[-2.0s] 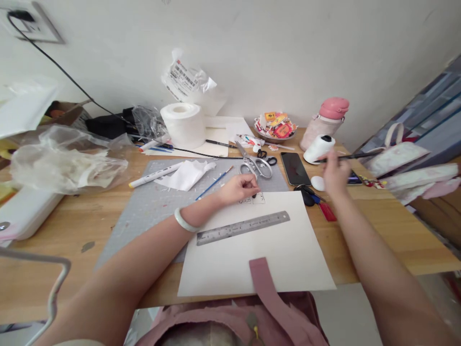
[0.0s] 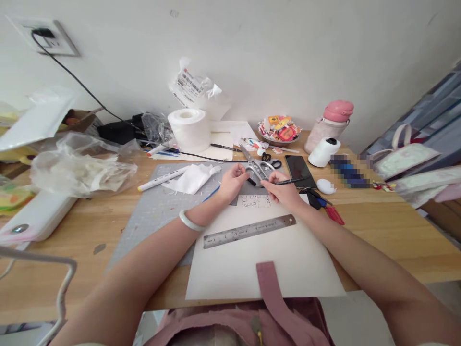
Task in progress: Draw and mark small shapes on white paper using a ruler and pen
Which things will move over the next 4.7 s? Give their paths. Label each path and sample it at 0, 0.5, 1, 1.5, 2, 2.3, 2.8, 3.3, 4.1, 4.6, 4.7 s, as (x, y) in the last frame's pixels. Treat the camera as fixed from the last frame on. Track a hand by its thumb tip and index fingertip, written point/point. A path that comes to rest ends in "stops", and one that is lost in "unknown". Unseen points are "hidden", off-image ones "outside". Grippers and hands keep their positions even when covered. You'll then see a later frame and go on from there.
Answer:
black pen: (287, 182) (276, 186) stops
left hand: (250, 175)/(244, 176) (256, 189)/(254, 189) (255, 186)/(252, 187) (256, 189)/(255, 189) (256, 190)/(261, 187) stops
right hand: (260, 182)/(270, 185) (259, 192)/(267, 193) stops

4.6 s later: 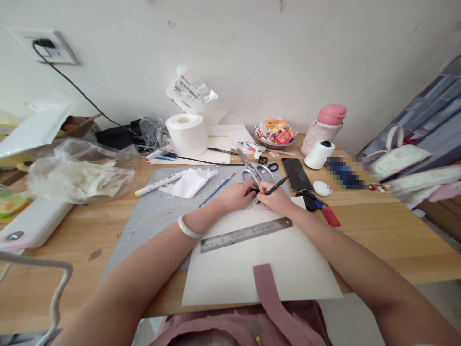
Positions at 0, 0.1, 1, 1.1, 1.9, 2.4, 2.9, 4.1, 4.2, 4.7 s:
left hand: (254, 193)/(258, 190) (254, 193)/(257, 190) (254, 193)/(257, 190) (254, 193)/(256, 190) (254, 194)/(257, 190) (255, 193)/(256, 190) (247, 186)/(249, 188) stops

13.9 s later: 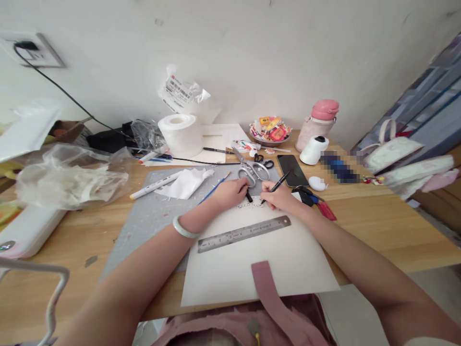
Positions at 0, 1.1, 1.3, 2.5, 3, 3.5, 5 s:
black pen: (276, 186) (275, 187) (276, 187) (275, 185) (274, 193) (276, 198) (272, 206)
black pen cap: (249, 197) (249, 197) (249, 197) (253, 194) (247, 178) (248, 178) (248, 190)
left hand: (245, 188)/(248, 187) (246, 187)/(249, 186) (246, 187)/(249, 187) (245, 194)/(250, 194) (241, 181)/(242, 180) (243, 180)/(243, 180) (253, 194)/(251, 194)
right hand: (262, 196)/(268, 195) (262, 197)/(268, 195) (263, 196)/(268, 195) (259, 187)/(268, 195) (261, 191)/(276, 204) (262, 199)/(280, 209) (260, 201)/(277, 212)

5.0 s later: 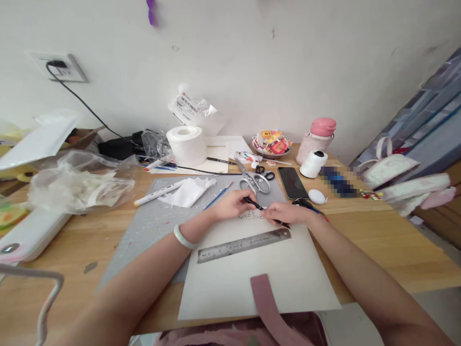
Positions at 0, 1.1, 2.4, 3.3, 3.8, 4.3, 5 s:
black pen: (272, 217) (224, 174) stops
black pen cap: (250, 201) (212, 176) stops
small black-handled scissors: (262, 173) (263, 172) (287, 176) (278, 187) (276, 187) (275, 185) (263, 190)
left hand: (254, 205)/(253, 204) (241, 207)/(244, 205) (243, 201)/(241, 210) (238, 192)/(240, 207) (240, 199)/(243, 204) (242, 199)/(246, 209) (246, 203)/(244, 214)
right hand: (261, 212)/(277, 224) (270, 178)/(261, 174) (293, 168)/(295, 167) (287, 173)/(283, 173) (283, 173)/(279, 171) (285, 167)/(280, 165) (272, 180)/(272, 177)

